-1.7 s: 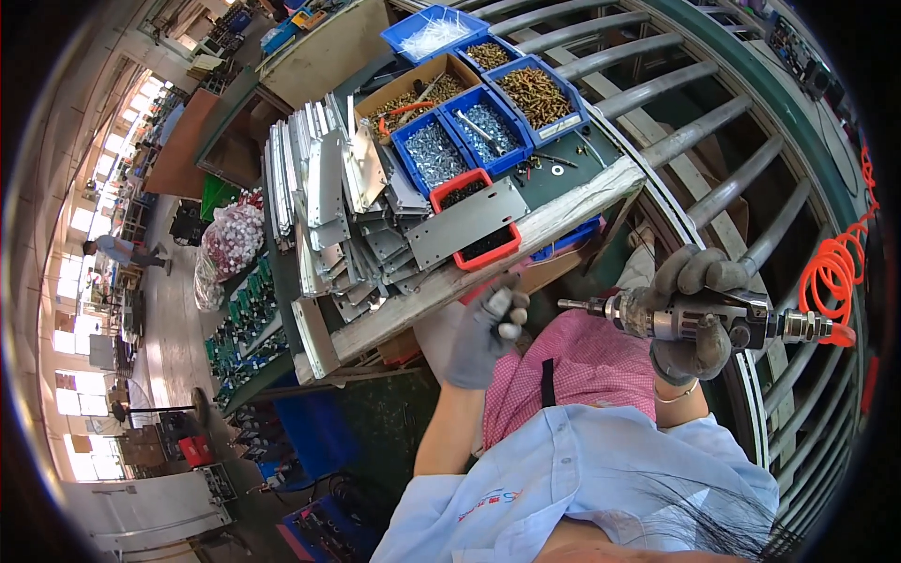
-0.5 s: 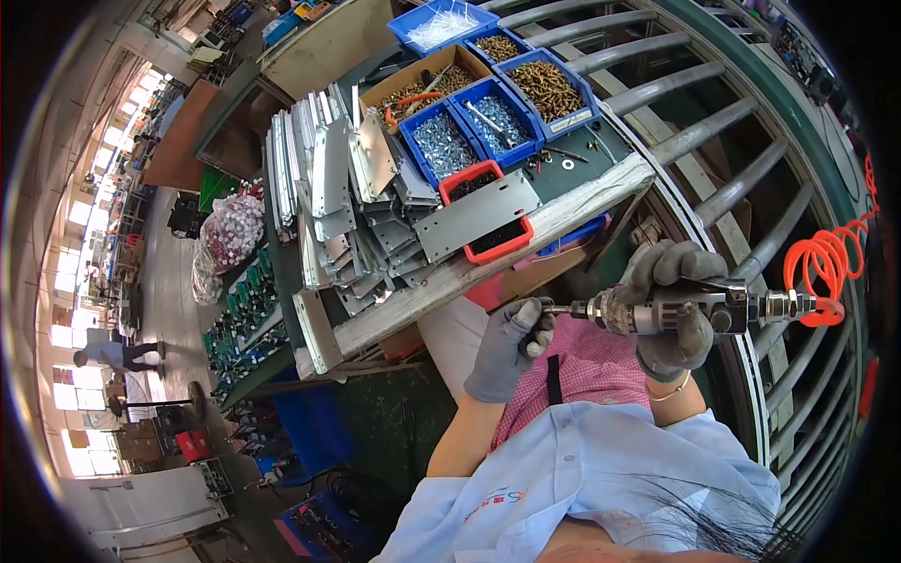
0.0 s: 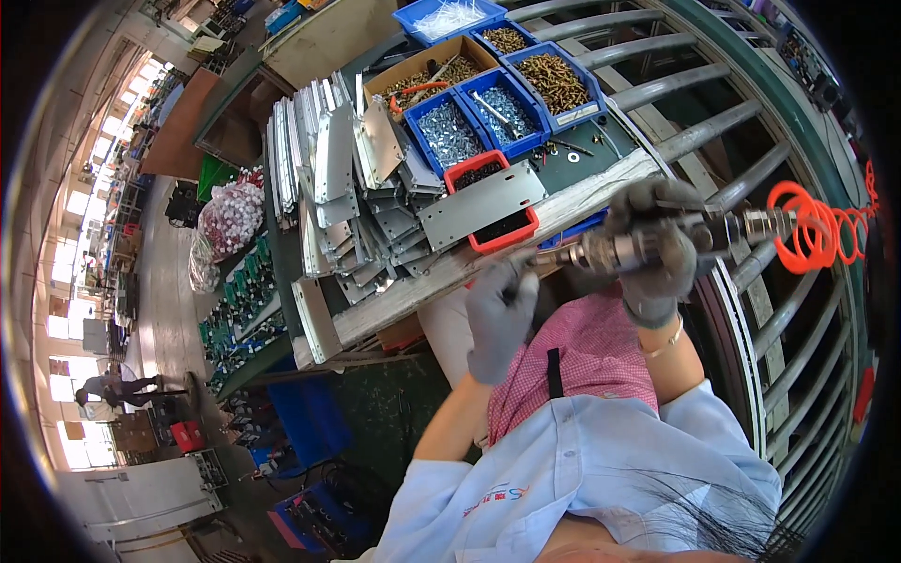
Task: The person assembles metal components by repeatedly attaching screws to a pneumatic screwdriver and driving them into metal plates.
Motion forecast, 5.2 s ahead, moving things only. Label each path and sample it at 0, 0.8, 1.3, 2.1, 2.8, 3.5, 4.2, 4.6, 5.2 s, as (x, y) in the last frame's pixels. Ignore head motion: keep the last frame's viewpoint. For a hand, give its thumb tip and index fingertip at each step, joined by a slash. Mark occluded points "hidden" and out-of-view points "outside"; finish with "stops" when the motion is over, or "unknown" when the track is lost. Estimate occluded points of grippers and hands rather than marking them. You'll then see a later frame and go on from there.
pneumatic screwdriver with orange coiled hose: (659, 242) (574, 146) (494, 139) (414, 127) (405, 128) (632, 263) (645, 280) (641, 281) (634, 267)
gray metal plate with holes: (481, 205) (479, 207) (496, 216) (487, 214) (486, 213) (501, 202) stops
left hand: (530, 270)/(530, 255) (443, 234)/(436, 248) (474, 227)/(472, 247) (477, 227)/(473, 247) (475, 224)/(470, 243) (510, 299)/(523, 287) (517, 301)/(529, 296) (509, 300)/(526, 302) (508, 291)/(519, 282)
right hand: (666, 236)/(655, 183) (568, 125)/(560, 106) (471, 138)/(458, 128) (383, 150)/(394, 136) (385, 156)/(382, 140) (627, 262)/(623, 212) (644, 285)/(642, 230) (646, 277)/(637, 221) (659, 260)/(647, 205)

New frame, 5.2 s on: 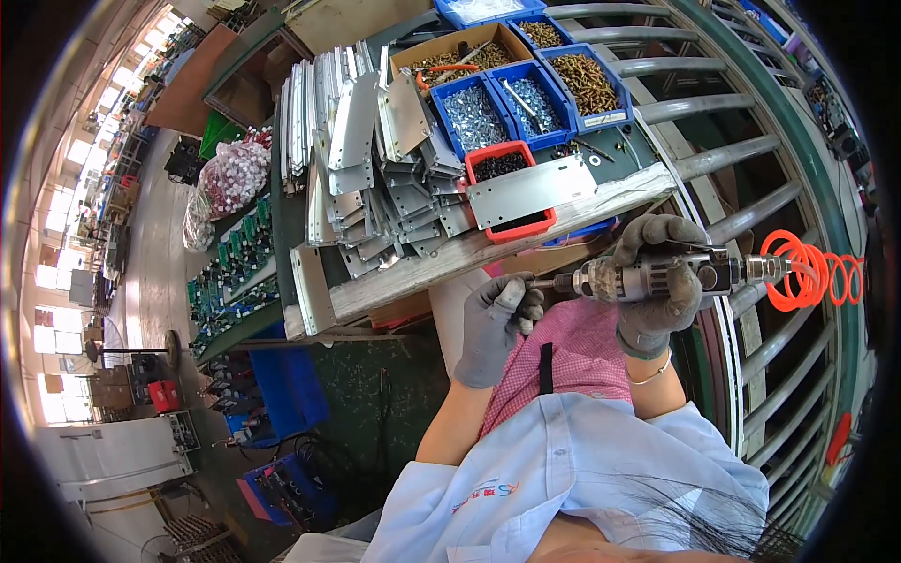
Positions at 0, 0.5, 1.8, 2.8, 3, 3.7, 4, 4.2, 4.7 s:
pneumatic screwdriver with orange coiled hose: (655, 277) (600, 164) (469, 146) (713, 356) (714, 340) (714, 317) (716, 318) (716, 318) (725, 319)
gray metal plate with holes: (531, 193) (518, 191) (520, 207) (363, 106) (379, 115) stops
gray metal plate with holes: (313, 289) (313, 289) (313, 289) (313, 289) (313, 288) (314, 285) (313, 286) (310, 288) (291, 282)
left hand: (519, 283)/(530, 275) (511, 222)/(507, 195) (484, 199)/(477, 203) (359, 137)/(361, 148) (375, 138)/(352, 160) (304, 284)/(294, 288) (295, 282)/(288, 284) (301, 289)/(294, 289) (277, 281)/(273, 282)
right hand: (679, 274)/(675, 220) (592, 148)/(589, 123) (439, 175)/(436, 154) (705, 402)/(715, 315) (717, 348)/(718, 286) (717, 319)/(722, 266) (714, 322)/(723, 269) (721, 319)/(727, 270) (730, 321)/(734, 273)

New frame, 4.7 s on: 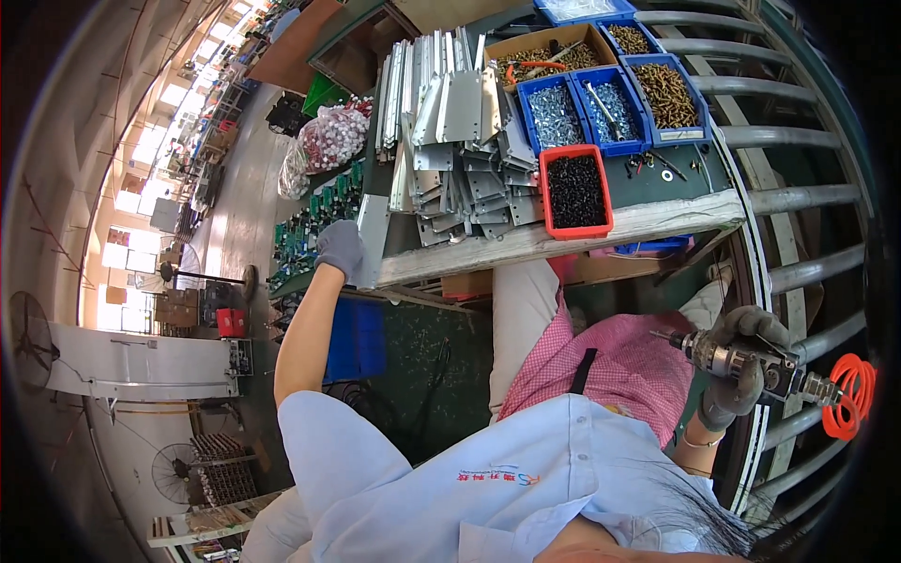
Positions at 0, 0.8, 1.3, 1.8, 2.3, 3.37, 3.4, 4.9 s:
pneumatic screwdriver with orange coiled hose: (745, 366) (728, 359) (758, 380) (758, 378) (745, 387) (721, 358) (721, 359) (649, 105)
gray metal plate with holes: (370, 241) (451, 141) (566, 204) stops
left hand: (358, 238)/(354, 238) (427, 153)/(429, 140) (561, 134)/(553, 129) (550, 102)/(549, 103) (549, 65)/(553, 67) (607, 304)/(625, 310) (607, 303)/(625, 310) (612, 198)/(612, 188)
right hand: (749, 369)/(767, 320) (733, 365)/(748, 311) (762, 388)/(775, 346) (762, 390)/(774, 348) (749, 396)/(768, 346) (731, 373)/(755, 314) (732, 373)/(756, 314) (614, 104)/(619, 87)

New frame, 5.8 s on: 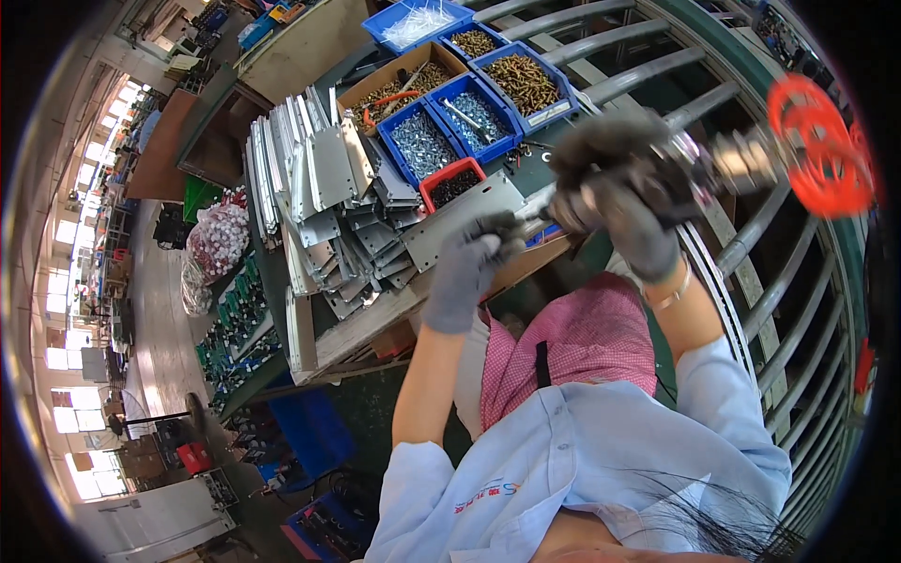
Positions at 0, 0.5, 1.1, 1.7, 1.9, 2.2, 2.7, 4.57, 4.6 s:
pneumatic screwdriver with orange coiled hose: (641, 190) (670, 276) (661, 282) (665, 286) (664, 286) (664, 275) (562, 125) (665, 292) (664, 294)
left hand: (498, 237)/(509, 217) (522, 286)/(536, 275) (527, 296)/(540, 278) (518, 286)/(530, 273) (516, 285)/(531, 276) (516, 280)/(533, 275) (494, 196)/(491, 185) (523, 304)/(540, 296) (523, 308)/(541, 300)
right hand: (595, 189)/(586, 135) (673, 283)/(667, 216) (664, 290)/(659, 223) (671, 292)/(671, 228) (671, 296)/(669, 229) (676, 281)/(672, 212) (542, 115)/(532, 99) (665, 310)/(668, 245) (660, 309)/(667, 247)

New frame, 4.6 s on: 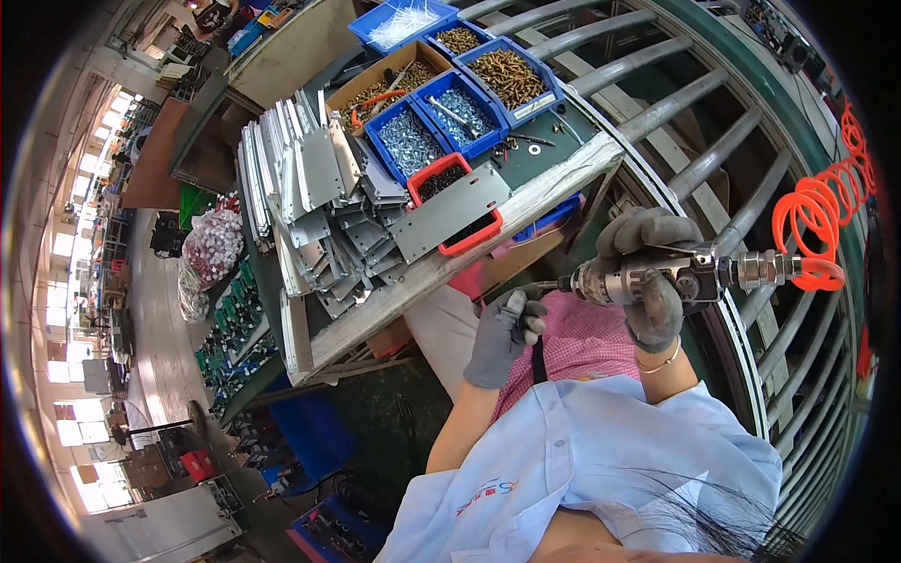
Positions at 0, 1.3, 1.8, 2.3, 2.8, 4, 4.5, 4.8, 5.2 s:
pneumatic screwdriver with orange coiled hose: (655, 279) (648, 278) (637, 266) (529, 142) (516, 147) (374, 148) (487, 173) (583, 264) (592, 264)
left hand: (516, 300)/(535, 292) (506, 290)/(521, 283) (509, 288)/(520, 281) (460, 221)/(457, 208) (411, 250)/(409, 264) (452, 237)/(448, 261) (452, 282)/(464, 275) (481, 299)/(494, 287) (482, 295)/(494, 285)
right hand: (651, 293)/(656, 231) (653, 290)/(650, 226) (647, 272)/(640, 209) (504, 134)/(495, 111) (490, 137)/(478, 121) (348, 183)/(353, 164) (442, 212)/(418, 170) (567, 265)/(567, 215) (579, 269)/(577, 214)

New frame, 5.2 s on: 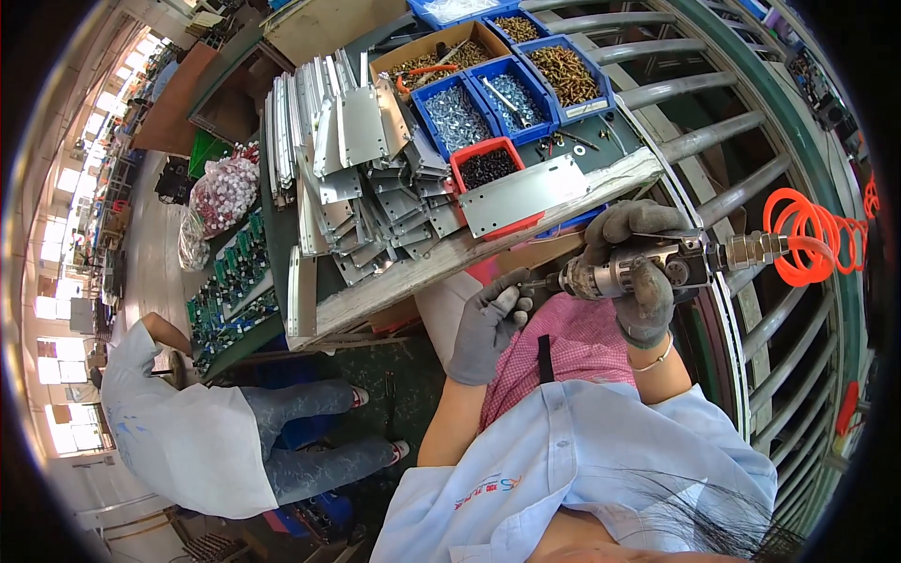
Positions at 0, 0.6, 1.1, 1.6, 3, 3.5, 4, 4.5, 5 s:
pneumatic screwdriver with orange coiled hose: (645, 269) (638, 263) (583, 164) (558, 155) (709, 323) (716, 306) (701, 300) (697, 305) (733, 315)
gray metal plate with holes: (522, 196) (522, 196) (512, 202) (506, 200) (347, 104) (378, 115) stops
gray metal plate with holes: (303, 293) (303, 293) (303, 293) (303, 293) (303, 293) (303, 293) (300, 290) (430, 208) (483, 195)
left hand: (508, 284)/(521, 276) (500, 283)/(516, 290) (484, 223)/(480, 214) (469, 200)/(451, 217) (340, 157)/(349, 167) (343, 184)/(352, 198) (284, 295)/(278, 298) (388, 218)/(385, 212) (463, 106)/(465, 108)
right hand: (632, 272)/(637, 218) (641, 265)/(632, 207) (571, 148)/(565, 119) (539, 145)/(527, 121) (696, 354)/(722, 279) (723, 323)/(730, 262) (706, 305)/(708, 251) (702, 314)/(699, 258) (736, 325)/(736, 280)

